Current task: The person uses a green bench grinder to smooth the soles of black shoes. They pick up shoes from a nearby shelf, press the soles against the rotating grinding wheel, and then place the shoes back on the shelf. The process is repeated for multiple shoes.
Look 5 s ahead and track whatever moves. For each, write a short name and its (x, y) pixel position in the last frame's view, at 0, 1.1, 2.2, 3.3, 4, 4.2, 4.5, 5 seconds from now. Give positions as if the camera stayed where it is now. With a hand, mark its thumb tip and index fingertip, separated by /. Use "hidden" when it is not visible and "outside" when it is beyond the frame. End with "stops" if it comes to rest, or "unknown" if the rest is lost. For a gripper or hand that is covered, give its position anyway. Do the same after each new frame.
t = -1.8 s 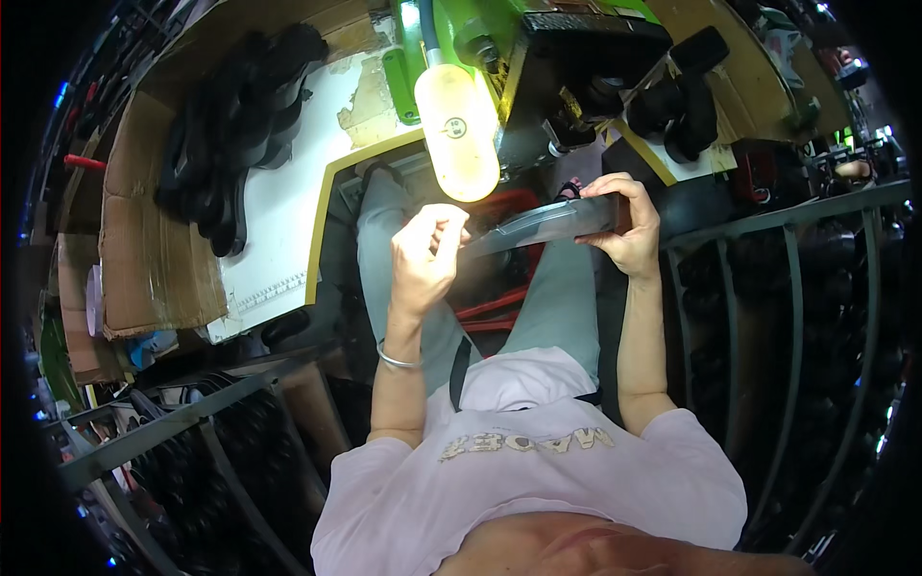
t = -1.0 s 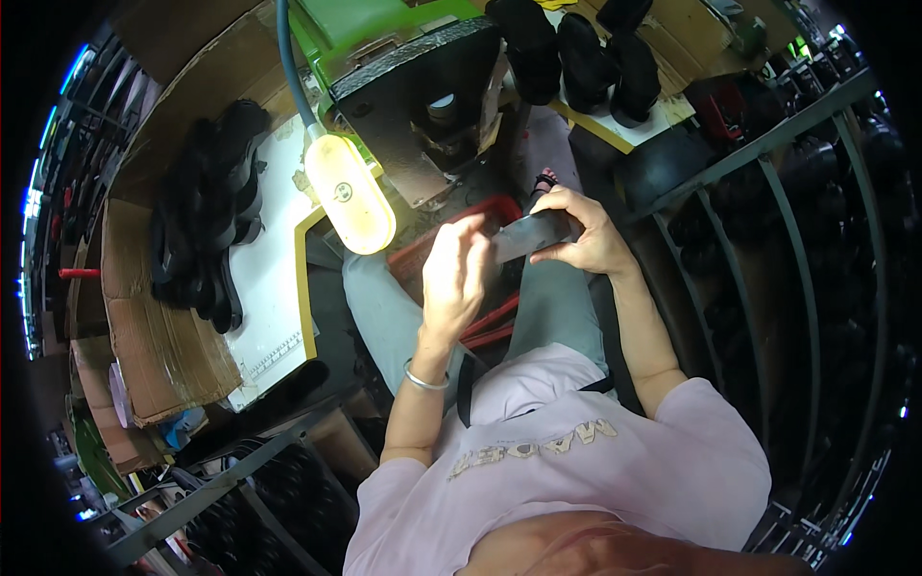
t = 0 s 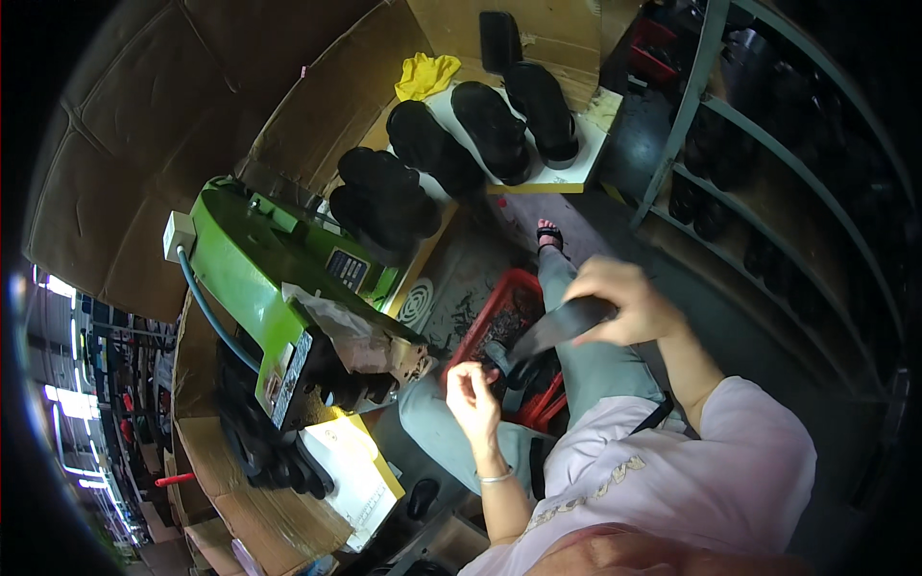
black shoe sole: (555, 328) (480, 122) (480, 122) (480, 122) hidden hidden hidden hidden
black shoe sole: hidden hidden hidden (400, 477) (519, 344) (517, 338) (510, 318) (478, 359)
left hand: (477, 368)/(479, 369) (450, 427)/(449, 425) (418, 412)/(418, 412) (373, 498)/(366, 482) (490, 349)/(472, 341) (489, 368)/(469, 363) (486, 377)/(461, 372) (453, 423)/(427, 405)
right hand: (576, 348)/(571, 302) (543, 267)/(543, 249) (435, 286)/(432, 253) (512, 396)/(487, 344) (559, 392)/(541, 371) (582, 340)/(571, 318) (561, 251)/(554, 222) (516, 281)/(511, 252)

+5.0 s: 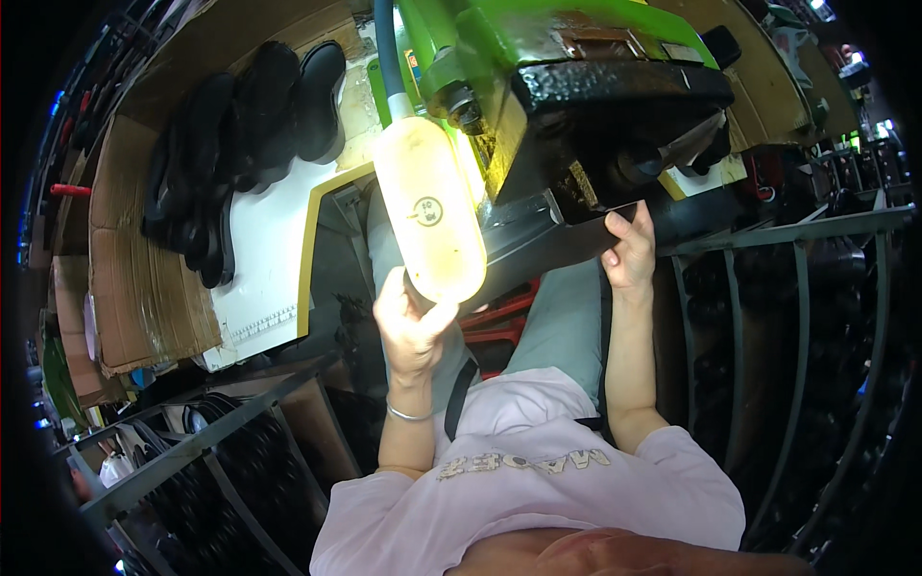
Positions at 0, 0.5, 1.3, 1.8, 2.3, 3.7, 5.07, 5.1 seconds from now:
black shoe sole: (526, 252) (540, 245) (476, 277) (526, 231) (504, 249) (529, 263) (575, 204) (576, 203)
left hand: (457, 300)/(434, 259) (481, 303)/(455, 264) (424, 337)/(408, 320) (501, 255)/(467, 252) (494, 272)/(468, 246) (522, 264)/(509, 245) (515, 247)/(488, 237) (517, 243)/(490, 234)
right hand: (608, 215)/(617, 189) (623, 212)/(635, 184) (530, 245)/(549, 215) (573, 212)/(586, 197) (552, 239)/(569, 215) (559, 323)/(549, 290) (649, 199)/(667, 148) (650, 196)/(669, 146)

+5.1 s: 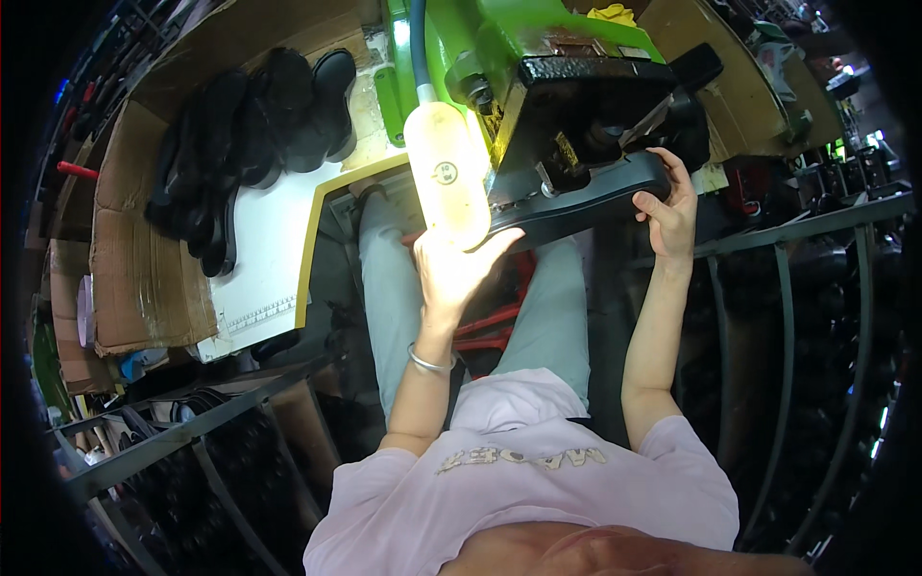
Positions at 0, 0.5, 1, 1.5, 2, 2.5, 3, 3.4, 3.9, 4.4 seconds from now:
black shoe sole: (565, 206) (517, 242) (540, 216) (472, 249) (481, 243) (474, 252) (736, 142) (694, 129) stops
left hand: (511, 237)/(486, 228) (453, 261)/(434, 258) (505, 240)/(470, 227) (432, 257)/(396, 246) (458, 275)/(427, 250) (453, 305)/(439, 291) (584, 254)/(577, 238) (580, 192)/(575, 191) (457, 244)/(453, 242) (479, 226)/(474, 219)
right hand: (633, 195)/(650, 151) (587, 209)/(602, 157) (589, 213)/(611, 167) (524, 242)/(547, 201) (514, 256)/(537, 208) (479, 279)/(515, 222) (741, 196)/(745, 181) (715, 202)/(730, 173) (607, 285)/(613, 270) (622, 279)/(625, 267)

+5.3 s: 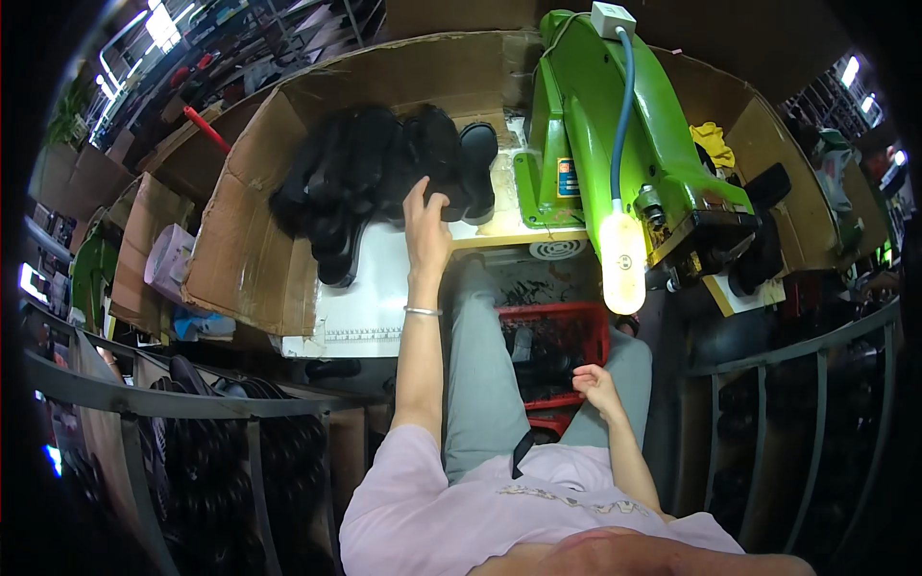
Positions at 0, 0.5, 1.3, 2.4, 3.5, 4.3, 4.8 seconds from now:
black shoe sole: (432, 156) (495, 311) (557, 166) stops
black shoe sole: hidden hidden (441, 166) (603, 341) (609, 326) (614, 317) (578, 328)
left hand: (436, 223)/(446, 201) (483, 378)/(496, 373) (449, 224)/(449, 216) (613, 331)/(609, 315) (557, 353)/(537, 308) (560, 341)/(544, 308) (496, 349)/(485, 314)
right hand: (574, 383)/(574, 374) (567, 383)/(567, 369) (576, 385)/(576, 377) (572, 398)/(570, 375) (662, 320)/(676, 300) (670, 316)/(685, 296) (635, 319)/(652, 297)

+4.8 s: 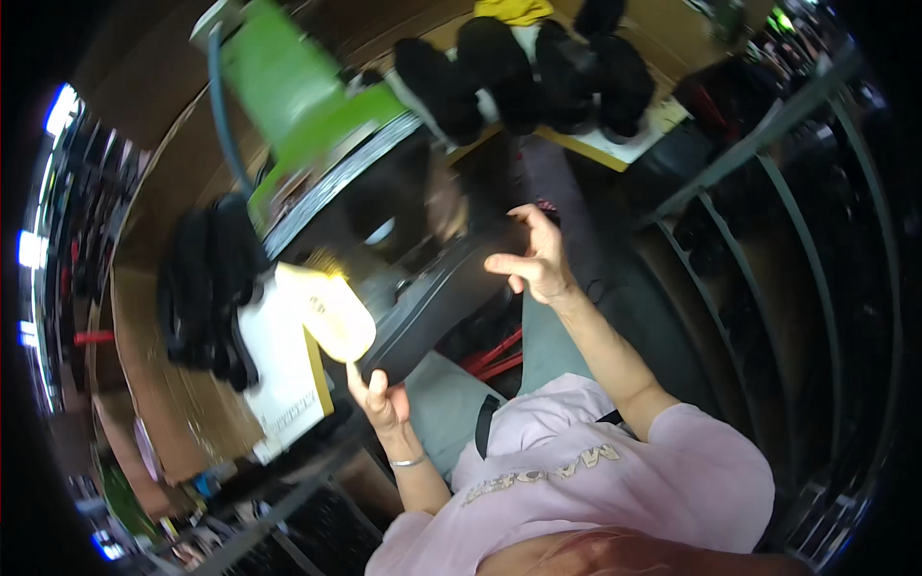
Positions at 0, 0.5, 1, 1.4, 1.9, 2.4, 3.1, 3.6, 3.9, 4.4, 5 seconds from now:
black shoe sole: (444, 300) (450, 293) (428, 333) (455, 285) (449, 304) (465, 295) (507, 281) (504, 256) (479, 277) (510, 221) (460, 278)
left hand: (378, 373)/(358, 339) (411, 344)/(382, 330) (382, 381)/(375, 366) (457, 300)/(438, 296) (438, 315)/(424, 308) (449, 301)/(439, 306) (480, 292)/(462, 279) (457, 302)/(435, 285) (423, 323)/(407, 317) (465, 278)/(434, 271) (417, 334)/(393, 331)
right hand: (490, 260)/(501, 220) (514, 238)/(525, 207) (473, 283)/(483, 248) (480, 289)/(487, 256) (461, 295)/(467, 265) (472, 308)/(466, 281) (574, 291)/(568, 265) (566, 178)/(560, 144) (542, 211)/(540, 164) (573, 193)/(581, 132) (510, 262)/(514, 199)

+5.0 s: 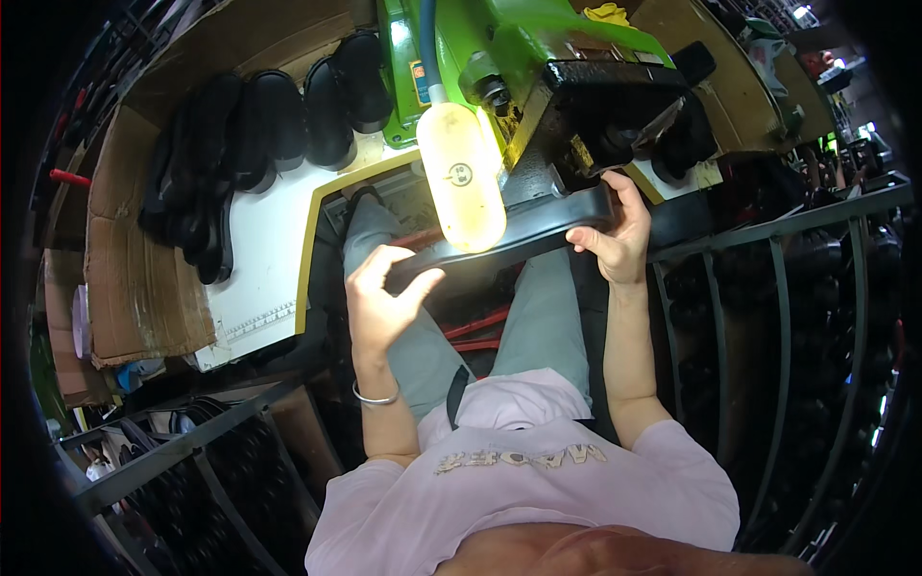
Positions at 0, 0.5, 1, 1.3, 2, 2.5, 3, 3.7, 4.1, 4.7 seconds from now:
black shoe sole: (507, 233) (520, 222) (472, 248) (470, 252) (471, 255) (735, 140) (688, 116) hidden hidden hidden
stacked bunch of black soles: (680, 141) (680, 141) (680, 141) (680, 141) (680, 141) (680, 141) (680, 141) (695, 125) (724, 222) (756, 380)
left hand: (442, 274)/(417, 263) (494, 246)/(454, 238) (428, 266)/(397, 255) (483, 274)/(448, 238) (473, 289)/(456, 275) (479, 285)/(471, 271) (598, 155)/(594, 156) (653, 69)/(652, 81) (673, 161)/(667, 167) (754, 345)/(738, 334)
right hand: (568, 233)/(588, 181) (571, 225)/(592, 176) (514, 255)/(543, 212) (516, 257)/(541, 212) (474, 279)/(513, 223) (754, 198)/(765, 192) (712, 170)/(725, 147) (733, 125)/(698, 123) (739, 228)/(709, 213) (756, 409)/(753, 389)

